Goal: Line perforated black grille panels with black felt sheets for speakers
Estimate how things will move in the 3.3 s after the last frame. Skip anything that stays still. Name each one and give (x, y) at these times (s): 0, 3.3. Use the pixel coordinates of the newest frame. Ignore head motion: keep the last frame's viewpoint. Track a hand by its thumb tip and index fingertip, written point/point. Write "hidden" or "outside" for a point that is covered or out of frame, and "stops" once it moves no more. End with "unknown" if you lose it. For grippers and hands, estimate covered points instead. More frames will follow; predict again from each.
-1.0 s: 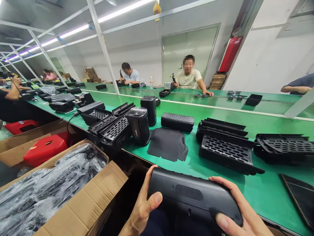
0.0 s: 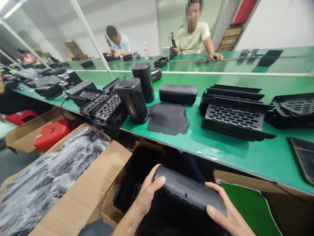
left hand: (161, 176)/(161, 165) (209, 143)/(207, 147)
right hand: (211, 204)/(208, 183) (286, 151)/(270, 159)

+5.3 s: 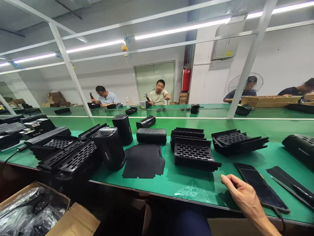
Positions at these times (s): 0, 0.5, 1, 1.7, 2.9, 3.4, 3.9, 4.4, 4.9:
black felt sheet: (143, 161) (143, 161) (150, 167) (187, 168) (193, 153) (194, 151) (192, 194) (191, 230) (200, 229)
perforated black grille panel: (194, 155) (194, 155) (194, 155) (194, 155) (194, 155) (196, 151) (192, 191) (191, 230) (200, 228)

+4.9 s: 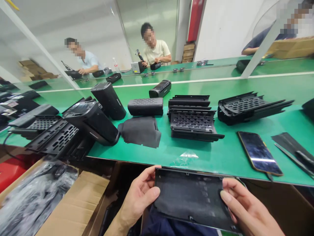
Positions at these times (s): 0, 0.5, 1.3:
black felt sheet: (190, 198) (199, 191) (194, 186)
perforated black grille panel: (190, 197) (199, 187) (194, 183)
left hand: (158, 188)/(160, 167) (163, 189)/(163, 156) (163, 181)/(165, 158)
right hand: (220, 192)/(220, 182) (235, 185)/(234, 176) (225, 183)/(225, 174)

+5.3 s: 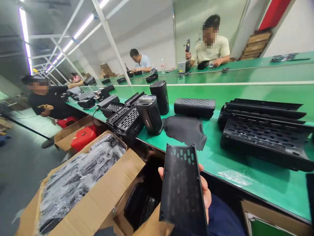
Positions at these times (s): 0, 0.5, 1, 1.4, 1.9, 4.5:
black felt sheet: hidden (194, 189) (217, 210) (220, 215) (221, 215) (215, 220)
perforated black grille panel: hidden (194, 187) (217, 209) (220, 214) (221, 214) (215, 218)

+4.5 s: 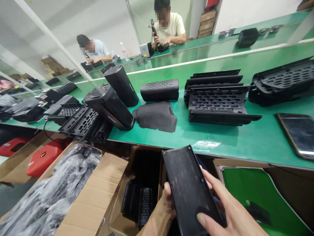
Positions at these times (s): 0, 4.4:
left hand: (165, 186)/(201, 171) (118, 185)/(124, 120)
right hand: (202, 207)/(200, 169) (215, 152)/(192, 101)

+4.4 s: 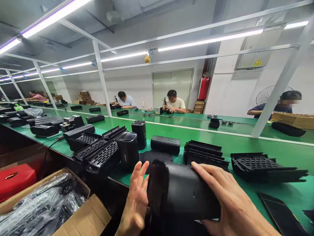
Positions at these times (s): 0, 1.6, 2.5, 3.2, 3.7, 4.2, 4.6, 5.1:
black speaker body: (184, 191) (213, 235) hidden hidden hidden hidden hidden hidden
black felt sheet: (155, 157) (155, 157) (155, 157) (162, 164) (176, 186) (193, 187) (209, 164) (210, 164)
left hand: (149, 205)/(147, 161) (177, 196)/(175, 179) (145, 183)/(145, 187) (166, 175)/(165, 178) (178, 198)/(178, 204) (179, 189)/(185, 184) (193, 160)/(192, 158) (192, 159)/(191, 151)
right hand: (207, 206)/(191, 164) outside/(238, 217) unknown

